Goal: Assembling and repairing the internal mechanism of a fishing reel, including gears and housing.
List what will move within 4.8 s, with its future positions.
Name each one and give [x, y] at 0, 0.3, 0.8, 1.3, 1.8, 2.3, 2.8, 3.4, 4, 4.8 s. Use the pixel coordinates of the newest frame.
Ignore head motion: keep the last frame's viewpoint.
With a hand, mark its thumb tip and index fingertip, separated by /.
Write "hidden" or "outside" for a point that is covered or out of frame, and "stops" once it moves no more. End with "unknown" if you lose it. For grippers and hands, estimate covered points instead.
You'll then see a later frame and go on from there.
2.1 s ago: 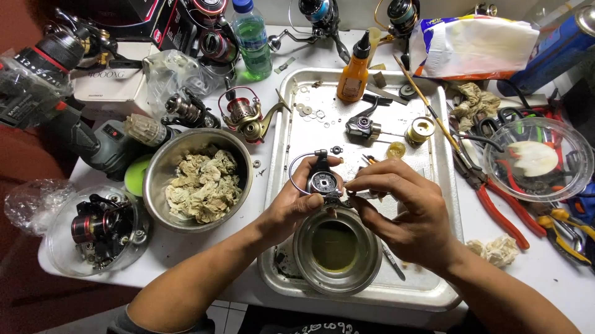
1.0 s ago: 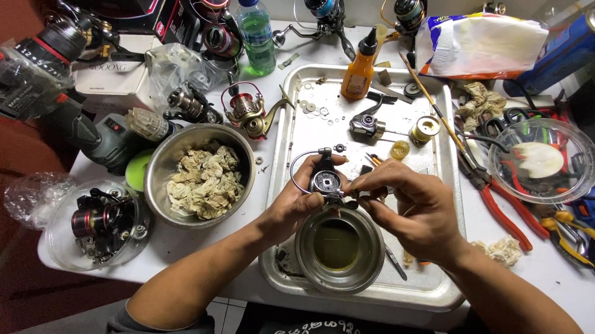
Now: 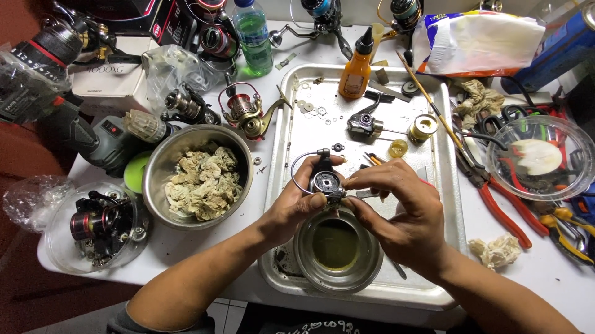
black reel rotor with wire bail: [325, 181] [324, 180] [321, 181] [322, 184] [318, 178] [306, 156] [314, 171] [318, 176] [302, 164] [302, 164]
small metal line roller: [344, 194] [341, 194] [339, 198] [339, 202] [346, 193] [388, 146] [383, 148] [385, 148] [325, 161] [290, 134]
left hand: [321, 200]/[340, 160] [321, 203]/[337, 159] [325, 208]/[334, 158] [327, 213]/[338, 162] [326, 204]/[327, 152] [327, 174]/[304, 129] [320, 164]/[313, 133] [311, 172]/[313, 139] [321, 162]/[326, 156] [287, 136]/[291, 127]
right hand: [346, 195]/[345, 184] [345, 195]/[344, 187] [346, 198]/[340, 194] [344, 204]/[337, 198] [345, 197]/[351, 187] [389, 154]/[392, 147] [382, 154]/[388, 149] [385, 153]/[389, 148] [327, 167]/[328, 157] [349, 116]/[347, 108]

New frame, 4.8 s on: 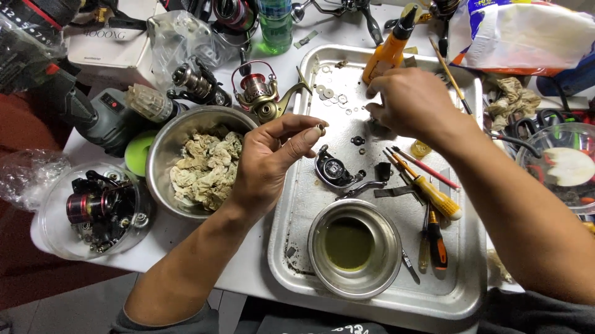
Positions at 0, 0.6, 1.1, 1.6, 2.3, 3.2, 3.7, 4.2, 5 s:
small metal line roller: [321, 128] [333, 139] [338, 143] [337, 143] [339, 145] [359, 177] [365, 184] [365, 183] [333, 151]
left hand: [318, 131]/[322, 120] [327, 140]/[336, 131] [330, 146]/[341, 136] [330, 144]/[341, 135] [333, 146]/[344, 138] [350, 178]/[360, 172] [353, 184]/[365, 179] [360, 191]/[362, 173] [333, 159]/[334, 147]
right hand: [376, 108]/[374, 99] [367, 107]/[374, 105] [376, 112]/[385, 103] [378, 112]/[385, 109] [366, 102]/[366, 101] [370, 194]/[371, 178] [384, 202]/[382, 191] [373, 184]/[353, 201] [381, 123]/[376, 116]

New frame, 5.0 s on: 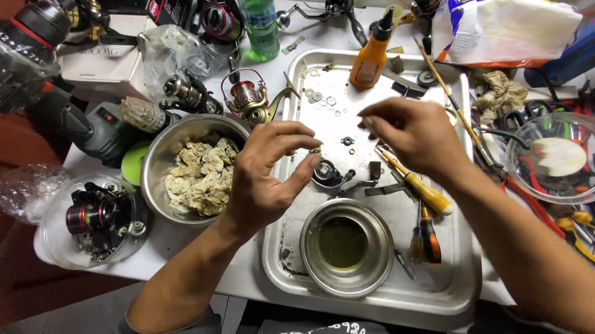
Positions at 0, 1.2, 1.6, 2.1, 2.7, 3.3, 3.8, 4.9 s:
small metal line roller: [316, 150] [279, 123] [278, 126] [295, 132] [319, 154] [357, 199] [360, 201] [365, 226]
left hand: [316, 158]/[317, 147] [277, 131]/[276, 121] [278, 134]/[278, 122] [291, 137]/[297, 129] [315, 156]/[324, 146] [351, 196]/[362, 191] [353, 202]/[363, 196] [361, 230]/[363, 222]
right hand: [366, 121]/[361, 115] [291, 130]/[299, 129] [304, 128]/[311, 129] [305, 129]/[316, 128] [343, 136]/[345, 130] [383, 201]/[381, 194] [364, 210]/[371, 193] [372, 229]/[374, 219]

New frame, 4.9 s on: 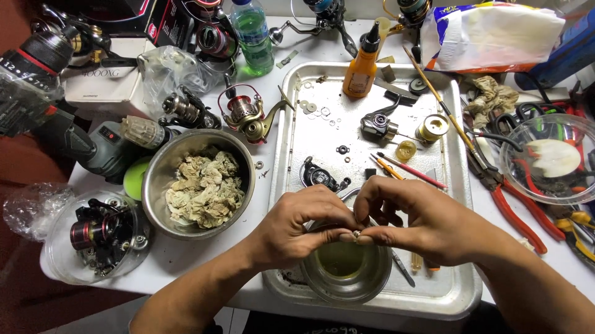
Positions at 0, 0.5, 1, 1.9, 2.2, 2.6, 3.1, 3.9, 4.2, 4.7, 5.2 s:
small metal line roller: [356, 234] [350, 217] [353, 208] [347, 209] [350, 209] [353, 208] [345, 200] [371, 175] [362, 190] [360, 194] [361, 189]
left hand: [352, 238]/[354, 230] [342, 222]/[351, 206] [342, 217]/[353, 197] [337, 213]/[343, 199] [340, 216]/[347, 203] [341, 217]/[350, 203] [339, 207]/[343, 196] [333, 186]/[326, 187] [318, 210]/[317, 134] [329, 204]/[303, 128] [337, 194]/[302, 125]
right hand: [361, 237]/[364, 227] [352, 220]/[350, 213] [357, 212]/[352, 211] [353, 211]/[350, 218] [351, 211]/[350, 217] [352, 210]/[353, 215] [352, 201]/[341, 206] [375, 179]/[372, 169] [361, 193]/[360, 187] stops

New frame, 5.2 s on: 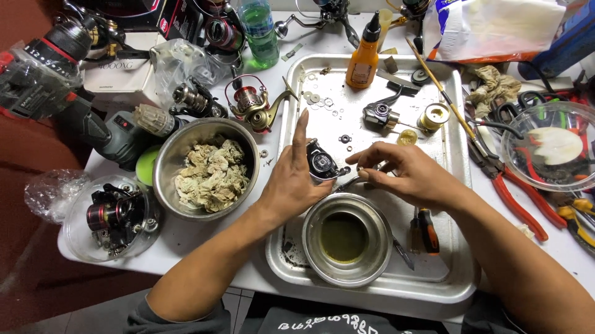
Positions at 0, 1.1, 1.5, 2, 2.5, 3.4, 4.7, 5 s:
black reel rotor with wire bail: [321, 163] [332, 172] [335, 172] [336, 179] [338, 182] [338, 182] [325, 182] [321, 179]
small metal line roller: [360, 171] [357, 178] [358, 177] [352, 186] [348, 188] [347, 191] [345, 169] [344, 167]
left hand: [337, 177]/[303, 109] [345, 198]/[330, 134] [346, 197]/[331, 136] [343, 203]/[337, 141] [337, 191]/[341, 146] [336, 194]/[339, 146] [300, 144]/[332, 148] [296, 142]/[326, 151]
right hand: [357, 174]/[357, 170] [363, 180]/[358, 167] [361, 181]/[357, 168] [355, 185]/[350, 178] [351, 191]/[348, 179] [350, 198]/[355, 184] [391, 149]/[394, 146] [403, 139]/[407, 140]

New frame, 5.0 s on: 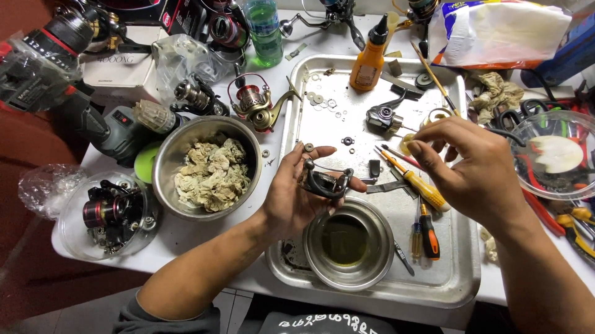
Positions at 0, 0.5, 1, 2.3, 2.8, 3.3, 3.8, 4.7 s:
black reel rotor with wire bail: [325, 183] [315, 173] [309, 169] [317, 175] [321, 178] [338, 203] stops
small metal line roller: [349, 172] [337, 160] [331, 154] [337, 159] [339, 162] [357, 189] stops
thin pink-handled brush: [405, 159] [405, 159] [410, 155] [447, 122] [456, 117] [408, 195] [397, 179] [400, 184]
left hand: [301, 145]/[331, 154] [284, 134]/[316, 150] [274, 131]/[311, 140] [287, 138]/[319, 144] [295, 142]/[322, 151] [316, 159]/[341, 175] [320, 162]/[343, 176] [319, 160]/[351, 181]
right hand: [410, 145]/[414, 146] [460, 129]/[453, 122] [417, 167]/[421, 165] [426, 130]/[421, 127] [432, 124]/[433, 122] [407, 193]/[393, 179] [400, 191]/[390, 179] [401, 189]/[390, 178]

